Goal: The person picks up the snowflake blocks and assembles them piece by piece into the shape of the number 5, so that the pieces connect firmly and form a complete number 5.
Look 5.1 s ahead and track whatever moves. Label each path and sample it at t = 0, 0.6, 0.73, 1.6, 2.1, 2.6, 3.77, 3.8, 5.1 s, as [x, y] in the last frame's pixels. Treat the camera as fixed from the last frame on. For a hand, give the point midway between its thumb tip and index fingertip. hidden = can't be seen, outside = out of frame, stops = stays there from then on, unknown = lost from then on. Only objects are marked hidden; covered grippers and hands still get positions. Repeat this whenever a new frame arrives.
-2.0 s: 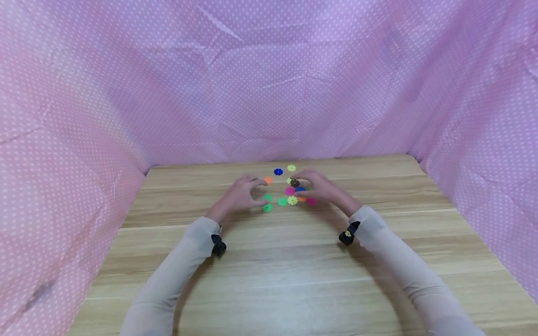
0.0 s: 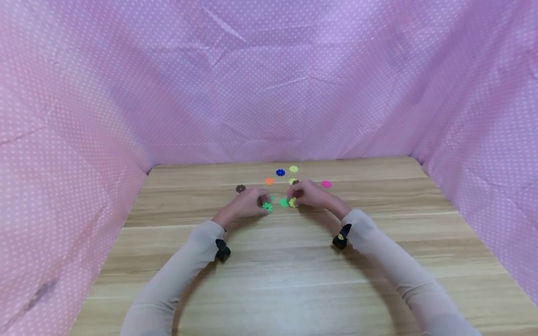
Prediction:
green snowflake block: [267, 207] [271, 197] [272, 195] [277, 187] [280, 185] [283, 185] [285, 185] [285, 185] [273, 183]
yellow snowflake block: [293, 203] [289, 196] [288, 193] [287, 185] [287, 184] [287, 183] [291, 186] [291, 186] [281, 184]
left hand: [268, 211] [270, 198] [270, 195] [275, 186] [278, 183] [280, 183] [284, 184] [284, 184] [271, 183]
right hand: [290, 204] [287, 195] [287, 193] [287, 185] [288, 184] [289, 184] [291, 187] [291, 187] [313, 202]

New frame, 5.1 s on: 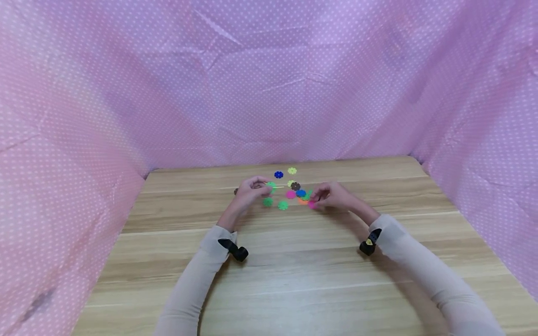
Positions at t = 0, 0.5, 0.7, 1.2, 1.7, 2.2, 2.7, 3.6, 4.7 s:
green snowflake block: [272, 187] [271, 188] [271, 187] [271, 188] [272, 187] [274, 182] stops
pink snowflake block: [312, 204] [312, 204] [313, 203] [313, 204] [311, 201] [300, 182] [295, 175] stops
left hand: [270, 186] [270, 187] [269, 186] [269, 188] [270, 187] [272, 182] [273, 176] [274, 177] [279, 179]
right hand: [312, 204] [311, 206] [311, 206] [311, 207] [309, 202] [298, 182] [294, 175] stops

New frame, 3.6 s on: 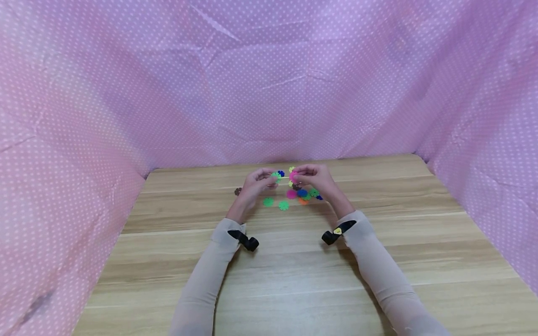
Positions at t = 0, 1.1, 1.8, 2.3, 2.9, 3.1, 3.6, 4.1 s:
green snowflake block: [276, 176] [276, 179] [275, 181] [275, 182] [273, 183] [270, 182] [267, 180] [262, 179]
pink snowflake block: [293, 176] [293, 177] [292, 180] [292, 181] [287, 180] [286, 180] [283, 178] [278, 176]
left hand: [274, 177] [279, 179] [279, 181] [280, 182] [285, 183] [284, 183] [282, 180] [275, 177]
right hand: [292, 175] [290, 176] [290, 178] [290, 178] [286, 180] [285, 179] [285, 180] [285, 202]

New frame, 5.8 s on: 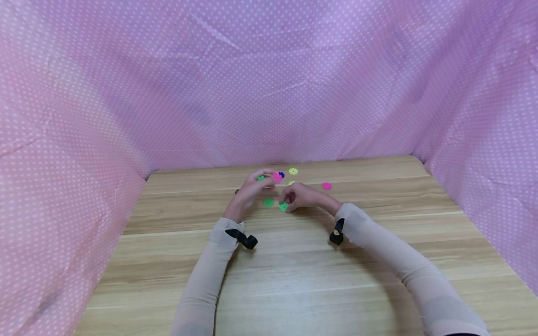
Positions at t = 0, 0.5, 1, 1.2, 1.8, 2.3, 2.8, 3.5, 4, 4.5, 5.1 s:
green snowflake block: [261, 178] [262, 182] [265, 188] stops
pink snowflake block: [277, 177] [278, 180] [282, 185] stops
green snowflake block: [283, 207] [287, 210] [298, 202] [300, 196] [298, 190] stops
left hand: [274, 178] [276, 182] [279, 186] [280, 189] [280, 188] [281, 187] stops
right hand: [282, 209] [285, 210] [296, 202] [299, 195] [297, 187] stops

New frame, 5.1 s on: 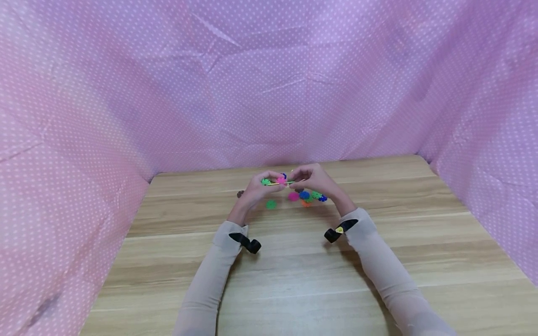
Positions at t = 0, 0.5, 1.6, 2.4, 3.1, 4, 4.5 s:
green snowflake block: [317, 195] [317, 195] [315, 195] [317, 196] [309, 184] [297, 178] [294, 178]
right hand: [289, 183] [309, 185] [313, 196] [317, 195] [308, 183] [296, 177] [294, 177]

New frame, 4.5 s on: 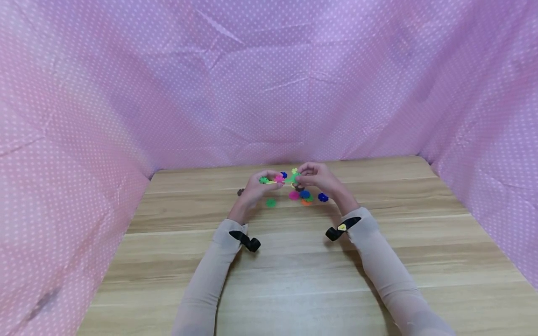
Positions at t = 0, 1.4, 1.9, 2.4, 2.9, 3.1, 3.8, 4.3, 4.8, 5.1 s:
green snowflake block: [264, 180] [262, 178] [262, 179] [263, 179] [269, 196] stops
green snowflake block: [295, 177] [292, 176] [292, 175] [292, 176] [291, 177] [290, 177] [288, 172] [284, 168] [283, 165] [281, 164]
left hand: [280, 181] [279, 178] [280, 177] [280, 179] [284, 180] [285, 180] [282, 176] [279, 173] [276, 169] [275, 168]
right hand: [295, 176] [293, 173] [293, 173] [294, 173] [292, 174] [292, 174] [298, 178] [317, 187] [324, 196] [322, 197]

